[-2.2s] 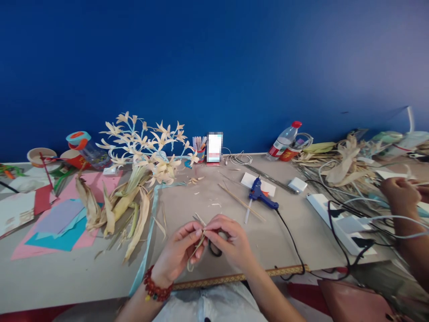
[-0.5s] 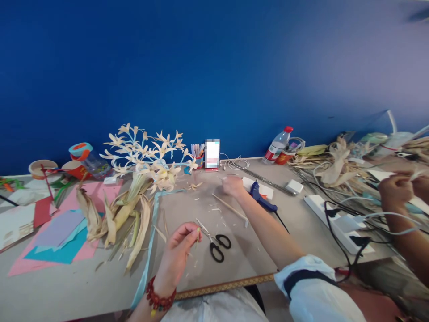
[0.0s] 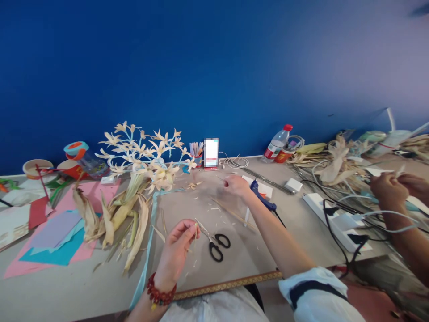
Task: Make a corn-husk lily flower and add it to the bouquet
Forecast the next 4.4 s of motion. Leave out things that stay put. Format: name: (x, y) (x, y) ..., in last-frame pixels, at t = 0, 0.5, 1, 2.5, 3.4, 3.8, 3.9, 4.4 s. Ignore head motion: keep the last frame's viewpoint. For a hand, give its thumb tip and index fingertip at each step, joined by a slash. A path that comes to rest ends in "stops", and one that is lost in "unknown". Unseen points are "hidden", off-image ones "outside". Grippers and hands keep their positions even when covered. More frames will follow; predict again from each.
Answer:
thin wire stem: hidden hidden (219, 197) (203, 245) (200, 243) (201, 243) stops

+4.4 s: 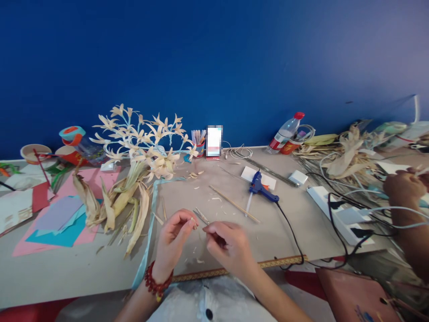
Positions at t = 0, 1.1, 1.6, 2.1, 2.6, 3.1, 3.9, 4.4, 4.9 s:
right hand: (212, 237)/(206, 239) (212, 236)/(208, 240) (212, 235)/(208, 238) (216, 236)/(209, 238) (217, 235)/(209, 237) (219, 234)/(213, 241) (205, 237)/(202, 241) stops

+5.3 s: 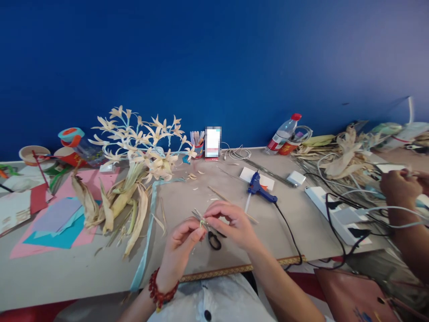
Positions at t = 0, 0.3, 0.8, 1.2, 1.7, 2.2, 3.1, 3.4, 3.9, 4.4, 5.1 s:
left hand: (201, 228)/(204, 236) (201, 228)/(203, 235) (203, 229)/(204, 239) (206, 233)/(204, 244) (197, 227)/(203, 228) (202, 223)/(206, 230) (204, 226)/(205, 231) (204, 228)/(203, 231) (206, 226)/(202, 232) (205, 224)/(203, 229) (202, 221)/(199, 228)
right hand: (210, 219)/(206, 221) (206, 224)/(205, 225) (205, 228)/(206, 224) (206, 232)/(207, 229) (208, 228)/(210, 225) (206, 226)/(208, 227) (206, 227)/(208, 227) (206, 227)/(208, 226) (207, 225)/(209, 225) (217, 223)/(215, 217) (264, 195)/(264, 188)

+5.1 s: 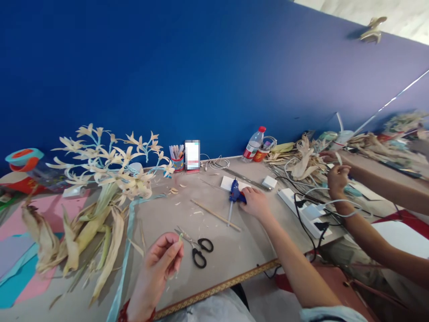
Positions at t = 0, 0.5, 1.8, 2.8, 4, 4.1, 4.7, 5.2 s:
blue hot glue gun: (236, 193) (248, 182) (208, 255) (210, 257) (223, 228) (224, 226) (236, 200) (231, 201)
right hand: (242, 202)/(242, 194) (252, 191)/(251, 185) (211, 264)/(211, 263) (212, 265)/(211, 263) unknown

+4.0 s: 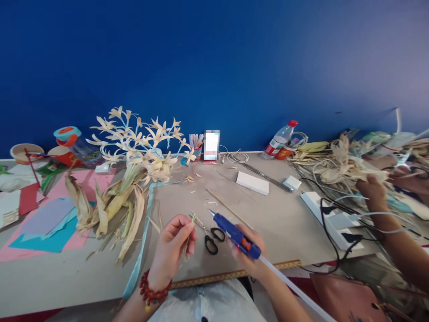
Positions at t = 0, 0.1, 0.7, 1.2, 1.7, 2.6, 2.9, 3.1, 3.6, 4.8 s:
narrow corn-husk strip: (192, 222) (192, 221) (194, 224) (202, 231) (201, 235) (201, 234) (201, 234) (201, 234) (201, 232) (191, 223)
blue hot glue gun: (241, 221) (242, 219) (254, 196) stops
left hand: (193, 222)/(190, 231) (192, 223)/(189, 231) (193, 224)/(190, 233) (202, 230)/(198, 238) (201, 234)/(197, 242) (200, 236)/(198, 244) (200, 236)/(199, 243) (199, 234)/(199, 243) (200, 232)/(199, 241) (191, 223)/(188, 230)

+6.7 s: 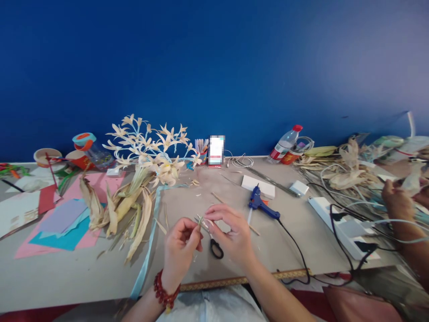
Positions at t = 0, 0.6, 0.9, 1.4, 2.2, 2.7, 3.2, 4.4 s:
narrow corn-husk strip: (199, 224) (200, 225) (201, 225) (201, 226) (202, 227) (202, 228) (200, 229) (207, 238)
left hand: (201, 224)/(199, 233) (200, 225)/(199, 232) (200, 227)/(200, 233) (201, 226)/(200, 234) (202, 227)/(201, 235) (202, 227)/(200, 235) (201, 227)/(198, 234) (208, 236)/(207, 246)

